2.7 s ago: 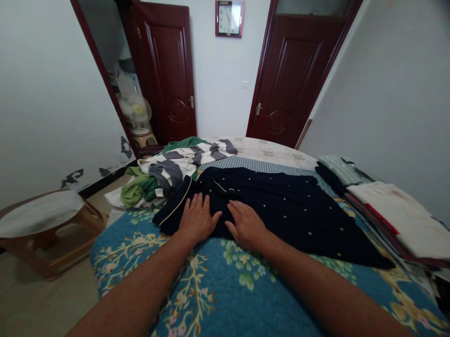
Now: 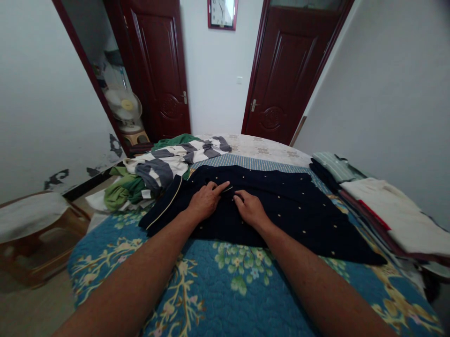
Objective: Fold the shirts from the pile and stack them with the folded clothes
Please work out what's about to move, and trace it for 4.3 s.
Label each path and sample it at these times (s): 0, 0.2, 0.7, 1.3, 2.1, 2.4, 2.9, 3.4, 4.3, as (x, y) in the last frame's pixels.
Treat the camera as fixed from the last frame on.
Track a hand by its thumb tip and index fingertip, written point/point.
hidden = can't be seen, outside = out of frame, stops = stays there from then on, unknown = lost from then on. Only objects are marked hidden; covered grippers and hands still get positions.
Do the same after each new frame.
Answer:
navy polka-dot polo shirt: (262, 202) (264, 203) (265, 204) (263, 203) (263, 205) (263, 205) (263, 205) (253, 209) (251, 207)
left hand: (219, 196)/(229, 183) (216, 192)/(220, 177) (206, 189)/(202, 172) (202, 185)/(201, 177) (207, 212)/(200, 197) (201, 210)/(197, 195) (207, 214)/(209, 202) (204, 166)/(199, 167) (206, 157)/(204, 160)
right hand: (235, 196)/(232, 192) (230, 193)/(234, 197) (237, 192)/(239, 196) (219, 204)/(218, 193) (222, 202)/(229, 190) (223, 202)/(227, 185) (227, 208)/(230, 194) (243, 198)/(244, 192) (243, 197)/(243, 191)

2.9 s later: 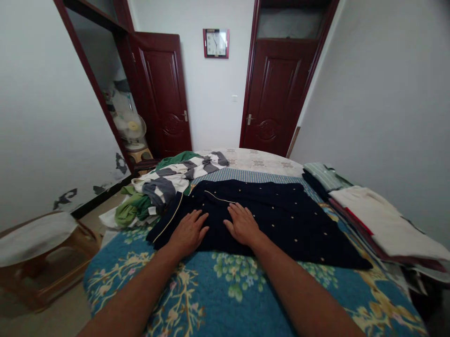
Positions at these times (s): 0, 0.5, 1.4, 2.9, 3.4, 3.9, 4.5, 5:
navy polka-dot polo shirt: (259, 217) (251, 220) (248, 218) (246, 212) (245, 213) (245, 215) (241, 213) (241, 213)
left hand: (207, 227)/(209, 215) (204, 182)/(199, 183) (206, 174)/(204, 176) (213, 168)/(211, 170) (209, 183)/(207, 174) (195, 184)/(196, 182) (233, 211)/(229, 199) (236, 206)/(234, 197)
right hand: (226, 221)/(228, 208) (240, 210)/(241, 205) (241, 210)/(241, 204) (249, 204)/(245, 206) (248, 205)/(245, 207) (248, 206)/(244, 207) (245, 209)/(242, 204) (244, 208)/(245, 200)

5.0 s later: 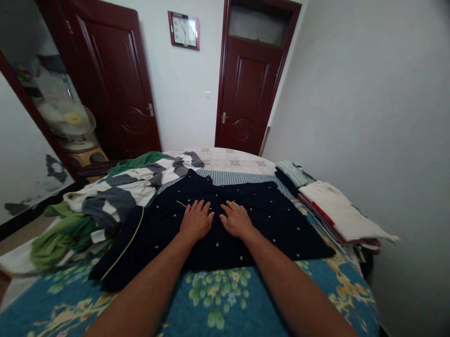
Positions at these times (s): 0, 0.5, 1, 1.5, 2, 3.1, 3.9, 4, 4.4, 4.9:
right hand: (222, 215)/(222, 206) (243, 187)/(243, 180) (244, 182)/(247, 181) (270, 184)/(273, 184) (280, 182)/(279, 182) (257, 187)/(260, 183) (292, 196)/(293, 197) (289, 196)/(290, 195) (240, 199)/(239, 192) (213, 179)/(218, 179)

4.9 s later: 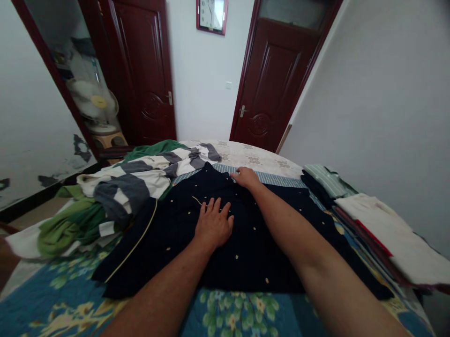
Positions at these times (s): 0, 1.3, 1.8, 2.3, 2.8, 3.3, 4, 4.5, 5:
left hand: (233, 216)/(230, 203) (232, 216)/(227, 202) (232, 216)/(228, 202) (232, 215)/(228, 202) (231, 215)/(227, 202) (231, 215)/(227, 202) (232, 216)/(226, 200) (215, 201)/(205, 191) (199, 185)/(187, 177)
right hand: (232, 175)/(236, 176) (232, 187)/(234, 181) (242, 204)/(246, 194) (257, 188)/(260, 183) (271, 193)/(274, 184) (286, 194)/(290, 190) (280, 198)/(283, 193) (260, 222)/(261, 210) (261, 221)/(261, 209)

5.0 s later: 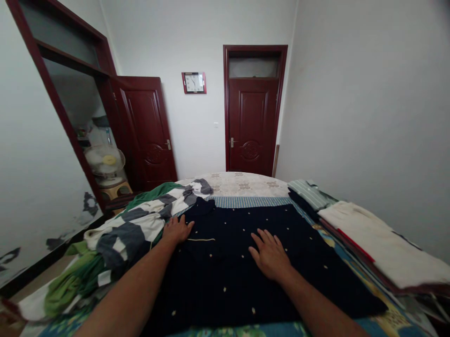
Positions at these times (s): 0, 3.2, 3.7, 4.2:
navy polka-dot polo shirt: (229, 260) (238, 273) (234, 272) (233, 267)
left hand: (193, 221)/(183, 216) (169, 285)/(172, 277) (161, 289)/(166, 276) (202, 275)/(198, 257)
right hand: (250, 248)/(252, 235) (325, 242)/(325, 237) unknown

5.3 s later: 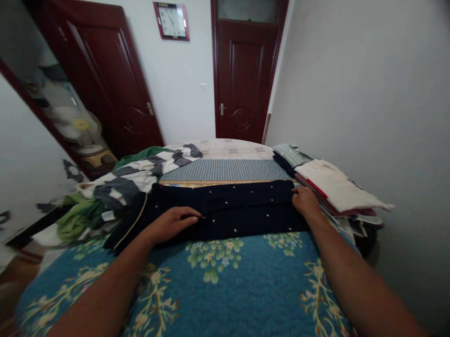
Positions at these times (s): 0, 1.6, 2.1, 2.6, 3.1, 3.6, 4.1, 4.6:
navy polka-dot polo shirt: (219, 212) (219, 214) (224, 213) (235, 212) (236, 213) (236, 210) (235, 211) (238, 213)
left hand: (197, 216)/(200, 216) (162, 198)/(160, 190) (164, 208)/(159, 193) (156, 215)/(162, 200) (160, 208)/(160, 199) (168, 211)/(164, 198) (160, 210)/(162, 201) (161, 212)/(164, 202)
right hand: (296, 195)/(291, 191) (290, 181)/(294, 184) (265, 186)/(264, 179) (200, 223)/(195, 222) (207, 224)/(198, 218) (210, 218)/(207, 208) (208, 220)/(196, 207) (170, 251)/(170, 233)

